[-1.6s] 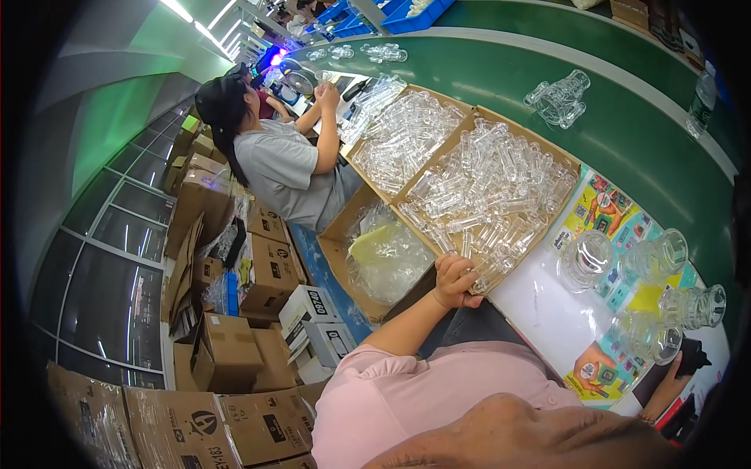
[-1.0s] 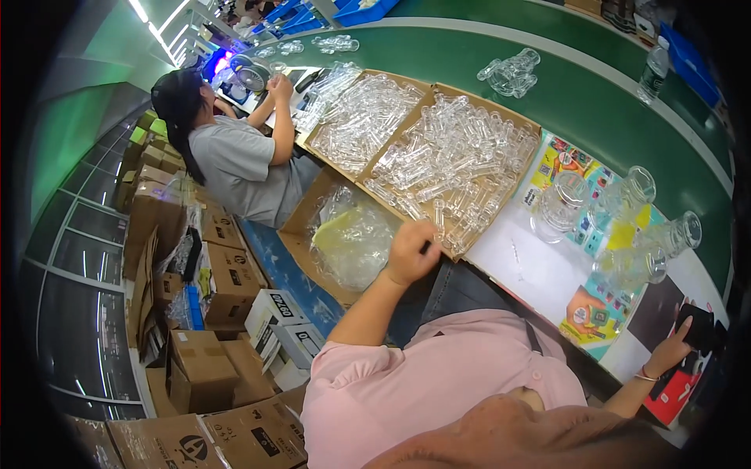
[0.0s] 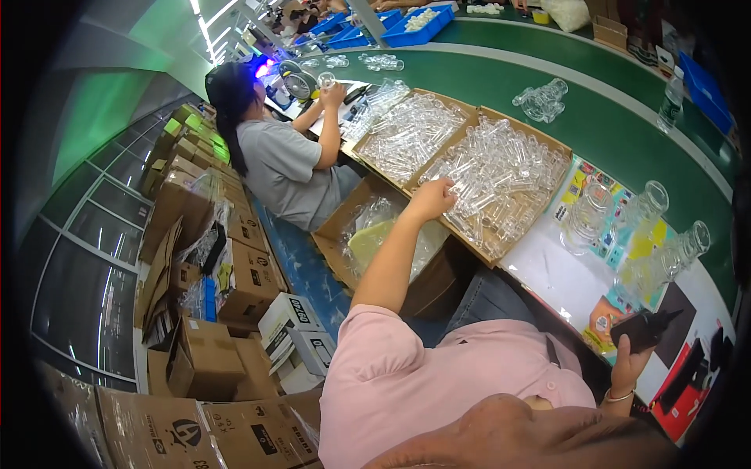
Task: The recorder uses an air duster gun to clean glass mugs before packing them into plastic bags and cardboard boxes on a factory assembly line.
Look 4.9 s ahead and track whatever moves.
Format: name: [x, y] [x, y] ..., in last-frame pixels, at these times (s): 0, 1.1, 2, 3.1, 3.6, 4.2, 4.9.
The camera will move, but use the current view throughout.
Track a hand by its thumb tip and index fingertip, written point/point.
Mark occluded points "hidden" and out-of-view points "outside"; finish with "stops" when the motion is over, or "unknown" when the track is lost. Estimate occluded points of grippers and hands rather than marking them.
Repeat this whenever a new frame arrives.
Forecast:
black glue bottle with nozzle: [641, 329] [699, 324] [656, 333] [653, 333] [640, 353] [621, 378] [594, 382]
clear arm-shaped handle piece: [452, 185] [594, 285] [608, 297] [603, 302] [591, 297] [575, 329] [580, 312]
left hand: [456, 196]/[450, 188] [576, 297]/[586, 271] [588, 318]/[596, 287] [582, 321]/[594, 293] [577, 317]/[593, 295] [576, 321]/[588, 287] [575, 319]/[581, 286]
right hand: [626, 338]/[642, 317] [701, 354]/[716, 315] [665, 349]/[672, 317] [660, 341]/[665, 315] [625, 361]/[653, 336] [598, 409]/[638, 374] [586, 391]/[603, 387]

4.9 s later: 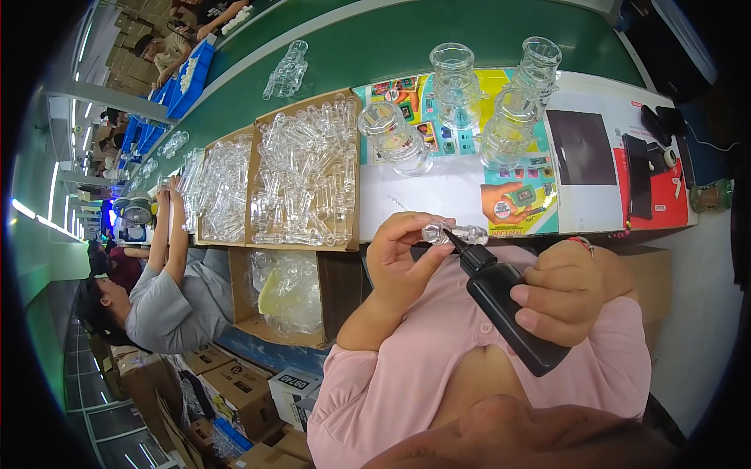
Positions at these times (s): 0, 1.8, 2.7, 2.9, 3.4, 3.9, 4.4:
black glue bottle with nozzle: [514, 310] [613, 163] [604, 171] [594, 179] [610, 186] [605, 181] [577, 221]
clear arm-shaped handle piece: [455, 234] [365, 190] stops
clear arm-shaped handle piece: hidden hidden [417, 215] [458, 205] [432, 219] [439, 219] [475, 208]
left hand: [451, 250]/[426, 219] [241, 208]/[235, 208] [397, 225]/[385, 199] [445, 232]/[424, 205] [424, 204]/[412, 174] [432, 233]/[429, 211] [460, 234]/[450, 206]
right hand: [517, 317]/[525, 314] [625, 156]/[611, 137] [630, 171]/[609, 139] [625, 173]/[609, 138] [640, 189]/[625, 152] [636, 175]/[621, 145] [605, 239]/[596, 179]

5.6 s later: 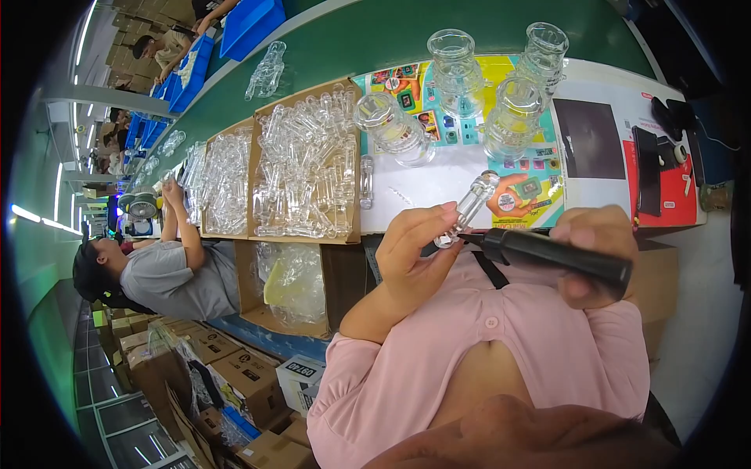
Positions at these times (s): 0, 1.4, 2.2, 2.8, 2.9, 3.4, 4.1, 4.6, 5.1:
black glue bottle with nozzle: [554, 257] [526, 306] [646, 142] [613, 124] stops
clear arm-shaped handle piece: [467, 208] [459, 219] [474, 219] [494, 211] [495, 207] [531, 208] [547, 200] [532, 230] [553, 206]
clear mug-like body: [514, 116] [514, 116] [514, 116] [514, 116] [514, 116] [514, 116] [476, 169] [478, 206] [507, 176]
left hand: [452, 238]/[448, 216] [458, 242]/[434, 217] [466, 221]/[459, 183] [489, 202]/[486, 185] [490, 198]/[489, 186] [518, 201]/[512, 195] [501, 233]/[480, 162] [490, 277]/[466, 194] [496, 249]/[463, 180]
right hand: [560, 305]/[573, 234] [529, 309]/[543, 317] [661, 158]/[651, 136] [607, 127]/[625, 116] [606, 128]/[623, 116] [545, 218]/[558, 172] [568, 188]/[553, 159] [547, 237]/[543, 198] [585, 195]/[570, 160]

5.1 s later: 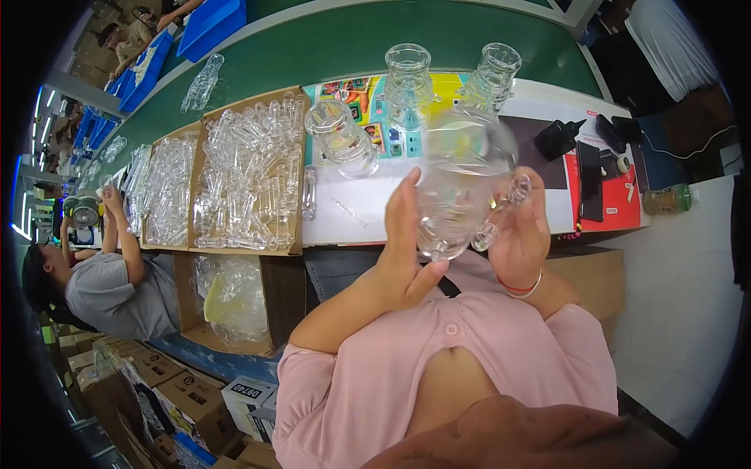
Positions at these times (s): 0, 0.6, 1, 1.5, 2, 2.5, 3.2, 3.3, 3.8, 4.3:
clear arm-shaped handle piece: [309, 192] [309, 192] [309, 192] [309, 192] [309, 192] [309, 192] [309, 192] [309, 192] [318, 187] [345, 224]
clear arm-shaped handle piece: [501, 212] [487, 207] [475, 225] [477, 224] hidden hidden hidden hidden hidden hidden
clear mug-like body: [460, 182] [444, 197] [389, 177] [417, 205] [459, 326] [415, 258] [276, 267] [272, 260] [240, 266] [254, 257]
left hand: [445, 256]/[412, 188] [447, 289]/[443, 204] [403, 252]/[379, 184] [439, 270]/[383, 200] [437, 291]/[452, 261] [415, 278]/[393, 232] [299, 299]/[278, 243] [283, 298]/[282, 244] [265, 297]/[240, 259] [287, 294]/[256, 248]
right hand: [533, 201]/[518, 169] [510, 183]/[483, 161] [492, 227]/[481, 192] [478, 247]/[481, 210] [472, 318]/[429, 281] [432, 242]/[398, 208] [351, 299]/[317, 260] [338, 274]/[318, 257] [329, 214]/[318, 197] [347, 228]/[336, 193]

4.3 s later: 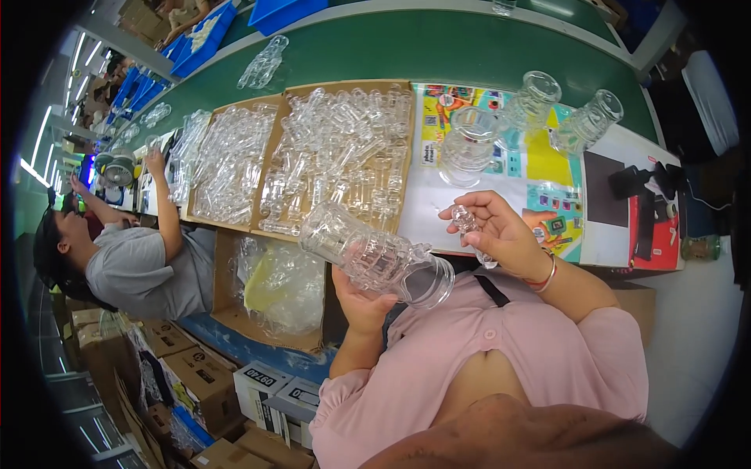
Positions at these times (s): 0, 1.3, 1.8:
clear arm-shaped handle piece: [472, 234] [552, 266] hidden
clear mug-like body: [377, 256] [504, 290] [551, 352]
left hand: [394, 298]/[351, 243] [500, 305]/[498, 264] [520, 357]/[547, 341]
right hand: [470, 238]/[459, 201] [615, 261]/[573, 218] [591, 340]/[550, 334]

